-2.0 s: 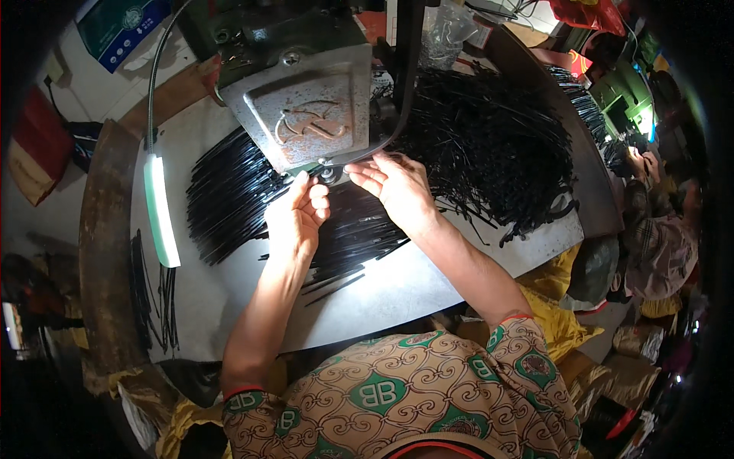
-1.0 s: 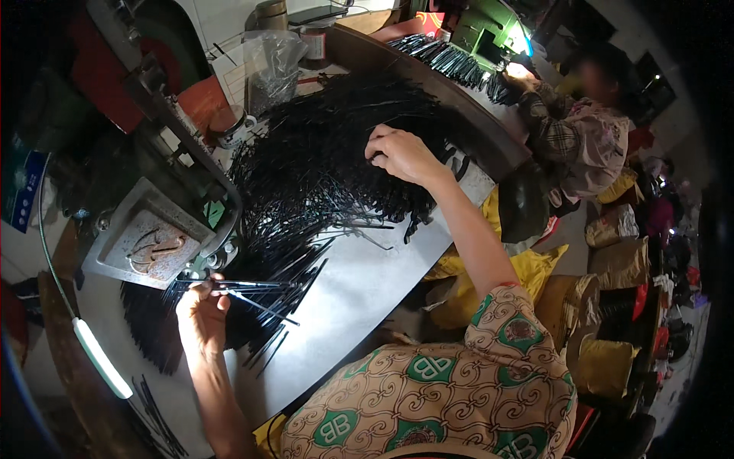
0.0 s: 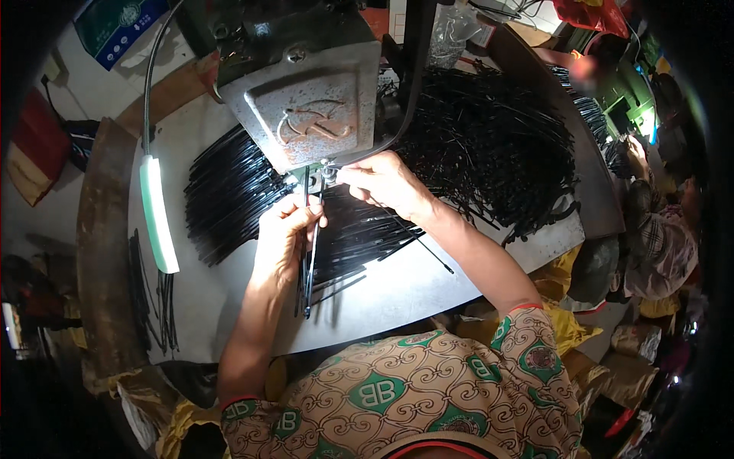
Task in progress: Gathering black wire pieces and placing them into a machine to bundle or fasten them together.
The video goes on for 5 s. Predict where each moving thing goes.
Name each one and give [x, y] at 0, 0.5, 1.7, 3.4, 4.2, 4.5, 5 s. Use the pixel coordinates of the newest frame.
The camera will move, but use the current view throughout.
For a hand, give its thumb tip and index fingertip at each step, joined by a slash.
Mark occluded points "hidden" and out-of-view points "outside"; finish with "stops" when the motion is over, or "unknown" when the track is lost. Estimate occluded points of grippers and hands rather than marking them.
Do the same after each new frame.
black folding rib assembly: [311, 247] [311, 248] [315, 249] [217, 256] [180, 303] stops
thin black wire rod: [407, 231] [404, 229] [395, 238] [215, 267] hidden hidden hidden
short black metal strut: hidden hidden hidden [429, 161] [409, 165] [422, 148] [411, 164]
medium black metal strut: hidden hidden hidden hidden [296, 205] [311, 201] [297, 205]
left hand: [319, 207]/[319, 204] [319, 205]/[321, 202] [323, 208]/[323, 207] [223, 242]/[213, 231] [309, 217]/[311, 213] [319, 206]/[320, 193] [310, 220]/[309, 215]
right hand: [343, 175]/[343, 186] [343, 172]/[341, 184] [339, 180]/[339, 191] [428, 156]/[426, 158] [419, 171]/[414, 168] [424, 143]/[427, 139] [411, 165]/[414, 164]

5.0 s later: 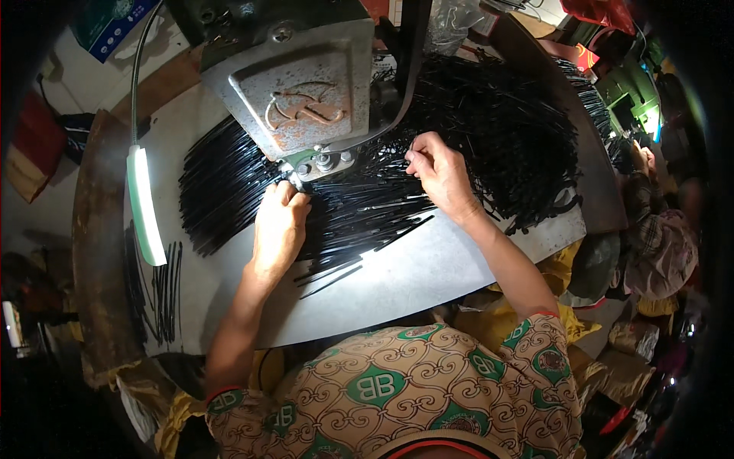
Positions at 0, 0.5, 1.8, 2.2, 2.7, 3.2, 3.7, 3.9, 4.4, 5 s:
short black metal strut: [411, 151] [354, 155] [348, 154] [377, 194] [380, 185] [376, 170] [358, 166] [357, 166] stops
medium black metal strut: [292, 193] [301, 173] [337, 178] [361, 207] [374, 217] [376, 207] [360, 200] stops
black folding rib assembly: hidden hidden hidden hidden [244, 205] [248, 198] [277, 197] stops
left hand: [305, 209]/[304, 203] [301, 184]/[300, 175] [323, 175]/[320, 175] [353, 210]/[354, 212] [252, 226]/[256, 217] [256, 212]/[249, 196] [291, 195]/[290, 180] [294, 193]/[291, 184] [301, 192]/[298, 175] [298, 191]/[293, 176]
right hand: [410, 153]/[413, 152] [371, 142]/[365, 146] [359, 150]/[350, 150] [375, 181]/[375, 182] [367, 182]/[370, 195] [361, 170]/[367, 187] [343, 164]/[350, 181] [343, 163]/[349, 180] [338, 166]/[346, 183] [338, 167]/[345, 184]

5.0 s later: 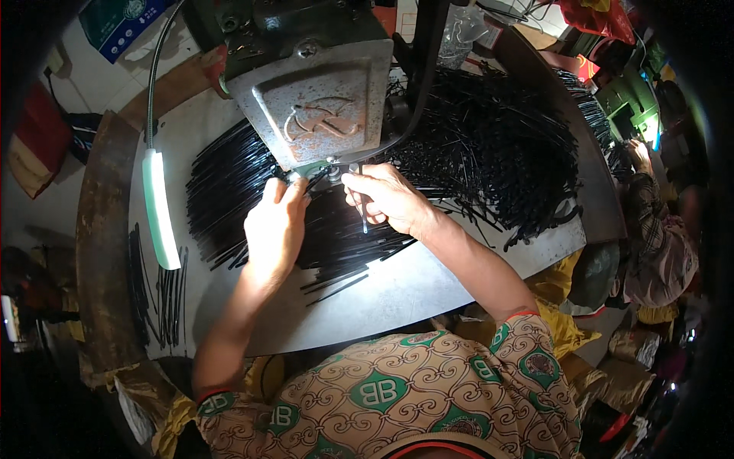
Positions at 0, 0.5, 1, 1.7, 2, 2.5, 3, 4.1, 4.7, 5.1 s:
short black metal strut: [359, 178] [346, 187] [358, 164] hidden hidden hidden hidden hidden hidden hidden
medium black metal strut: [364, 211] [332, 215] [329, 170] hidden hidden hidden hidden hidden hidden hidden
black folding rib assembly: [289, 207] [319, 236] [320, 173] [320, 169] [318, 167] [317, 169] [317, 169] [336, 236] [311, 243] [316, 243]
thin black wire rod: hidden hidden hidden hidden hidden hidden hidden [509, 179] [405, 231] [410, 226]
left hand: [306, 200]/[301, 185] [326, 236]/[323, 241] [307, 175]/[321, 184] [300, 167]/[314, 177] [296, 169]/[314, 179] [298, 172]/[314, 180] [299, 168]/[315, 178] [303, 186]/[307, 184] [321, 200]/[320, 198] [325, 198]/[325, 196]
right hand: [346, 178]/[353, 195] [337, 192]/[339, 204] [379, 145]/[365, 152] [378, 152]/[365, 154] [375, 152]/[360, 154] [375, 152]/[362, 155] [376, 151]/[362, 154] [506, 182]/[502, 175] [350, 178]/[351, 184] [345, 170]/[347, 177]

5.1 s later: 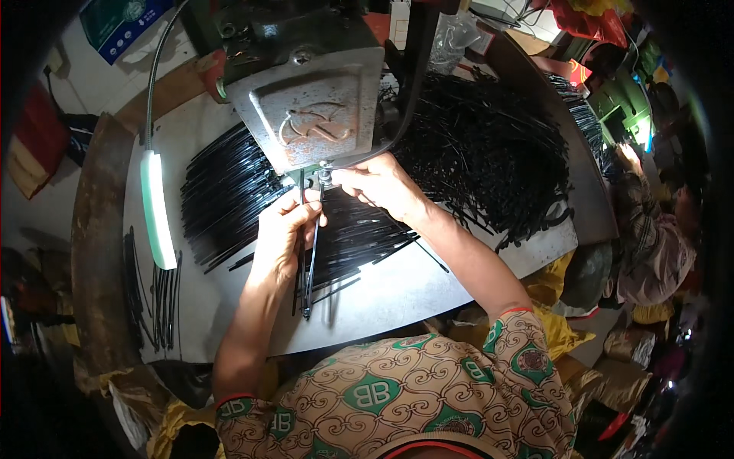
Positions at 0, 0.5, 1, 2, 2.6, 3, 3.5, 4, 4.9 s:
black folding rib assembly: [309, 247] [309, 247] [311, 244] [306, 242] [311, 242] [309, 241] [313, 242] [317, 245] [239, 245]
thin black wire rod: [401, 229] [394, 232] [364, 249] [351, 249] [348, 248] [348, 245] [355, 249] [352, 251] [228, 259]
left hand: [318, 202]/[318, 200] [319, 200]/[318, 204] [319, 198]/[317, 206] [320, 192]/[315, 201] [322, 189]/[319, 200] [321, 189]/[320, 194] [322, 191]/[321, 200] [322, 190]/[315, 194] [230, 234]/[222, 226]
right hand: [338, 174]/[339, 182] [334, 176]/[337, 187] [333, 183]/[334, 195] [329, 180]/[331, 195] [331, 180]/[332, 196] [330, 177]/[332, 192] [332, 179]/[334, 195] [330, 179]/[330, 193] [444, 164]/[441, 165]

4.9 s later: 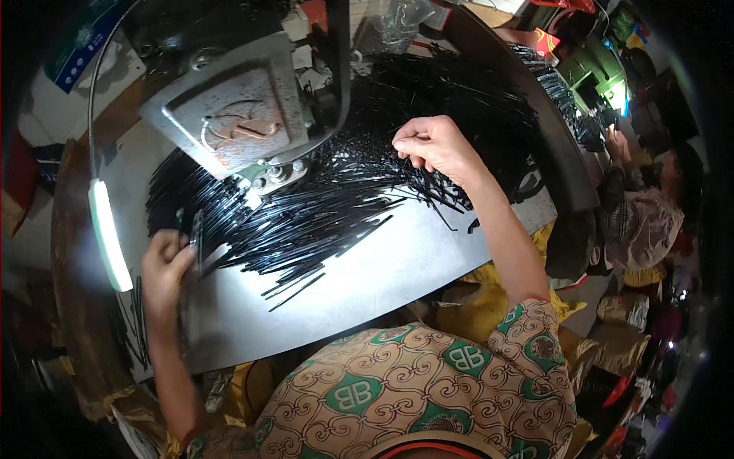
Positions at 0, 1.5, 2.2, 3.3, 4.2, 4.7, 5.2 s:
black folding rib assembly: [195, 258] [150, 324] stops
short black metal strut: [398, 149] [379, 116] [307, 180] [285, 175] [282, 170] [282, 173] [290, 183]
medium black metal strut: hidden [239, 207] [251, 196] [260, 187] [256, 184] [261, 179] [312, 202]
left hand: [190, 248]/[182, 241] [251, 228]/[247, 221] [250, 203]/[249, 195] [256, 197]/[255, 188] [261, 191]/[258, 181] [261, 192]/[258, 181] [246, 231]/[237, 224]
right hand: [396, 144]/[394, 146] [377, 111]/[385, 112] [309, 184]/[312, 181] [291, 178]/[288, 184] [289, 174]/[294, 187] [289, 175]/[291, 187] [298, 180]/[301, 196]

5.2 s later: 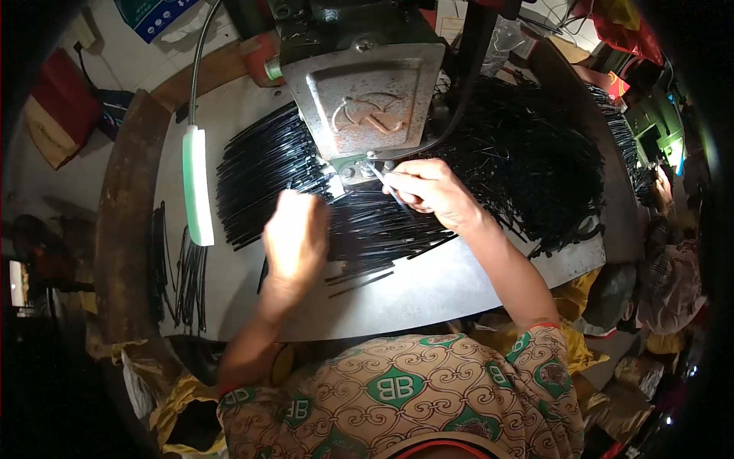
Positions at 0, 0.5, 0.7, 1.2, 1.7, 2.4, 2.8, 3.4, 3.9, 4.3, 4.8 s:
short black metal strut: [383, 178] [426, 158] [412, 156] [401, 160] [399, 160] [396, 160] [384, 177] [387, 180] [394, 160] hidden hidden
medium black metal strut: [400, 201] [434, 161] [438, 155] [431, 159] [431, 160] [431, 161] [415, 179] [375, 200] [371, 163] hidden hidden
black folding rib assembly: [278, 229] [314, 203] [330, 195] [333, 197] [335, 196] [325, 200] [331, 220] [356, 224] [347, 171] [358, 161] [359, 164]
left hand: [328, 214]/[319, 205] [322, 199]/[315, 194] [340, 197]/[335, 179] [343, 199]/[340, 184] [342, 200]/[341, 181] [340, 196]/[343, 180] [339, 226]/[340, 232] [370, 228]/[356, 240] [376, 214]/[376, 215] [334, 160]/[347, 169] [336, 164]/[350, 173]
right hand: [392, 177]/[391, 193] [430, 149]/[427, 158] [424, 152]/[418, 158] [410, 156]/[401, 156] unknown

